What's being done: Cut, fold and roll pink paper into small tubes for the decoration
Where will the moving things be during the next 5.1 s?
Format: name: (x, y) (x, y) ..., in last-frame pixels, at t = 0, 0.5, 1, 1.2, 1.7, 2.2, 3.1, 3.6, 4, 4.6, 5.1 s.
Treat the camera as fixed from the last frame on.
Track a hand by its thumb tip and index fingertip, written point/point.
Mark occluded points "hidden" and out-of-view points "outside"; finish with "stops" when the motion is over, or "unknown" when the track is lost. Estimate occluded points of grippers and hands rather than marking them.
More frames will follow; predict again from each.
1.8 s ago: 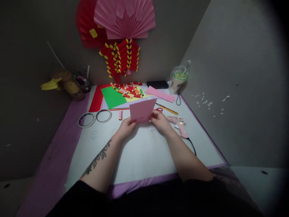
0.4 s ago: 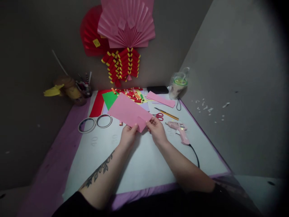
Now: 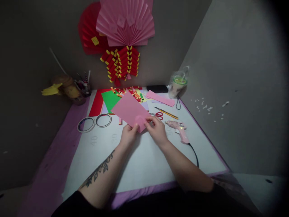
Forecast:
large pink paper sheet: (131, 110) (132, 111) (133, 111) (126, 109) (76, 115) (121, 105) (138, 110) (133, 109) (125, 108) (128, 109) (130, 111)
small pink paper piece: (141, 122) (142, 124) (143, 124) (149, 118) (120, 109) (108, 104) stops
left hand: (139, 123)/(140, 123) (139, 124)/(140, 126) (140, 124)/(141, 124) (136, 121)/(136, 122) (95, 115)/(95, 118) (128, 118)/(130, 117) (133, 122)/(136, 120) (129, 121)/(132, 119) (122, 119)/(125, 117) (123, 120)/(126, 118) (124, 123)/(127, 118)
right hand: (146, 122)/(146, 120) (145, 125)/(145, 124) (147, 124)/(146, 122) (151, 120)/(150, 118) (120, 109)/(123, 108) (138, 112)/(141, 108) (150, 118)/(150, 116) (140, 132)/(139, 134) (150, 136)/(149, 139) (134, 122)/(132, 121) (134, 122)/(133, 120)

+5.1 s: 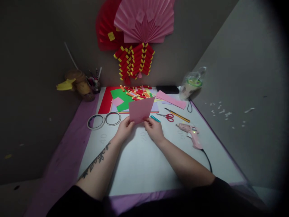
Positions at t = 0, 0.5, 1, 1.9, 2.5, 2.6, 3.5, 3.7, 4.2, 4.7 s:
large pink paper sheet: (141, 110) (140, 110) (140, 110) (129, 107) (133, 109) (134, 111) (134, 132) (132, 141) stops
left hand: (134, 122)/(137, 118) (134, 122)/(137, 118) (134, 123)/(138, 118) (137, 120)/(136, 117) (141, 123)/(141, 121) (140, 122)/(141, 121) (122, 121)/(120, 116) (134, 129)/(132, 120) (134, 134)/(135, 130) (136, 133)/(135, 126)
right hand: (145, 122)/(143, 120) (144, 122)/(142, 120) (144, 122)/(142, 121) (145, 119)/(144, 117) (147, 119)/(146, 117) (148, 118)/(148, 118) unknown

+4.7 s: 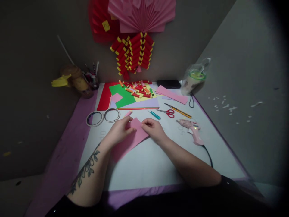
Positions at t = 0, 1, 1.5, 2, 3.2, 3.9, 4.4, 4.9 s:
large pink paper sheet: (130, 139) (132, 139) (131, 139) (132, 141) (130, 139) (134, 141) (138, 146) (137, 144)
left hand: (134, 129)/(134, 123) (137, 131)/(136, 124) (136, 131)/(136, 124) (138, 133)/(137, 127) (136, 128)/(133, 120) (139, 125)/(141, 123) (142, 128)/(144, 126) (140, 125)/(140, 127)
right hand: (141, 125)/(142, 126) (143, 124)/(143, 126) (150, 116)/(151, 120) (143, 124)/(143, 126) (143, 123)/(144, 124) (147, 122)/(148, 124) (149, 125)/(148, 128) (148, 126)/(148, 127)

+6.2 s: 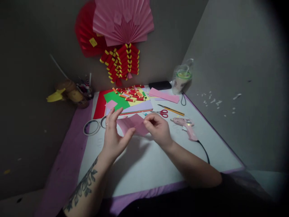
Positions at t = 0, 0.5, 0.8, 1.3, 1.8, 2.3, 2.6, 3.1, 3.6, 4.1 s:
large pink paper sheet: (133, 125) (129, 121) (129, 116) (130, 116) (131, 118) (133, 118) (131, 119) (132, 125) (137, 115) (138, 106)
left hand: (135, 128)/(124, 109) (136, 110)/(127, 90) (134, 105)/(124, 91) (132, 102)/(126, 92) (131, 108)/(130, 97) (130, 105)/(133, 104) (129, 99)/(126, 109) (135, 101)/(134, 107) (141, 106)/(140, 96) (142, 108)/(144, 96)
right hand: (145, 121)/(145, 124) (137, 105)/(137, 108) (134, 104)/(134, 105) (135, 103)/(136, 105) (138, 102)/(139, 105) (141, 99)/(143, 101) (138, 103)/(139, 104) (136, 107)/(137, 108) (142, 99)/(143, 100) (141, 101)/(142, 103)

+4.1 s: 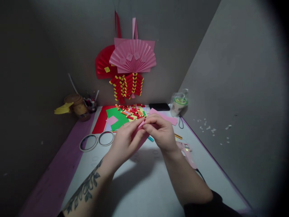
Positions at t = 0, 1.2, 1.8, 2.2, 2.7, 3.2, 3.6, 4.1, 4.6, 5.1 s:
large pink paper sheet: (141, 129) (136, 131) (129, 141) (131, 136) (133, 137) (135, 136) (135, 136) (135, 136) (131, 140) (132, 145)
small pink paper piece: hidden (143, 128) (141, 127) (143, 121) (143, 124) (144, 124) (143, 124) (143, 124) (142, 129) hidden
left hand: (144, 131)/(146, 120) (138, 132)/(128, 107) (134, 133)/(132, 118) (134, 126)/(128, 114) (135, 124)/(126, 111) (135, 125)/(127, 111) (135, 125)/(126, 109) (134, 124)/(127, 109) (134, 128)/(129, 113) (134, 138)/(137, 121)
right hand: (144, 125)/(144, 126) (145, 122)/(145, 124) (142, 124)/(143, 125) (146, 118)/(148, 122) (144, 120)/(146, 124) (145, 120)/(147, 125) (145, 119)/(146, 124) (145, 120)/(146, 123) (143, 123)/(143, 122) (143, 137)/(141, 141)

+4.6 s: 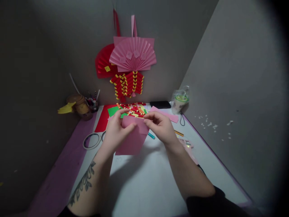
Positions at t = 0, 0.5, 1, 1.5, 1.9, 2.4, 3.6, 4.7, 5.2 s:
large pink paper sheet: (132, 137) (134, 142) (129, 139) (131, 134) (124, 156) (124, 160) stops
small pink paper piece: (143, 126) hidden hidden hidden hidden hidden (149, 151) (155, 144) (155, 144)
left hand: (135, 125)/(130, 111) (135, 135)/(138, 119) (95, 136)/(93, 133) (130, 136)/(129, 134) (111, 156)/(107, 147) (109, 159)/(109, 152) (132, 166)/(136, 157) (135, 169)/(138, 164) (110, 160)/(109, 148)
right hand: (144, 120)/(143, 119) (144, 134)/(143, 138) (145, 136)/(149, 137) (147, 136)/(150, 138) (139, 148)/(142, 149) (139, 150)/(139, 151) (151, 147)/(149, 148) (136, 149)/(138, 148) (140, 150)/(140, 149)

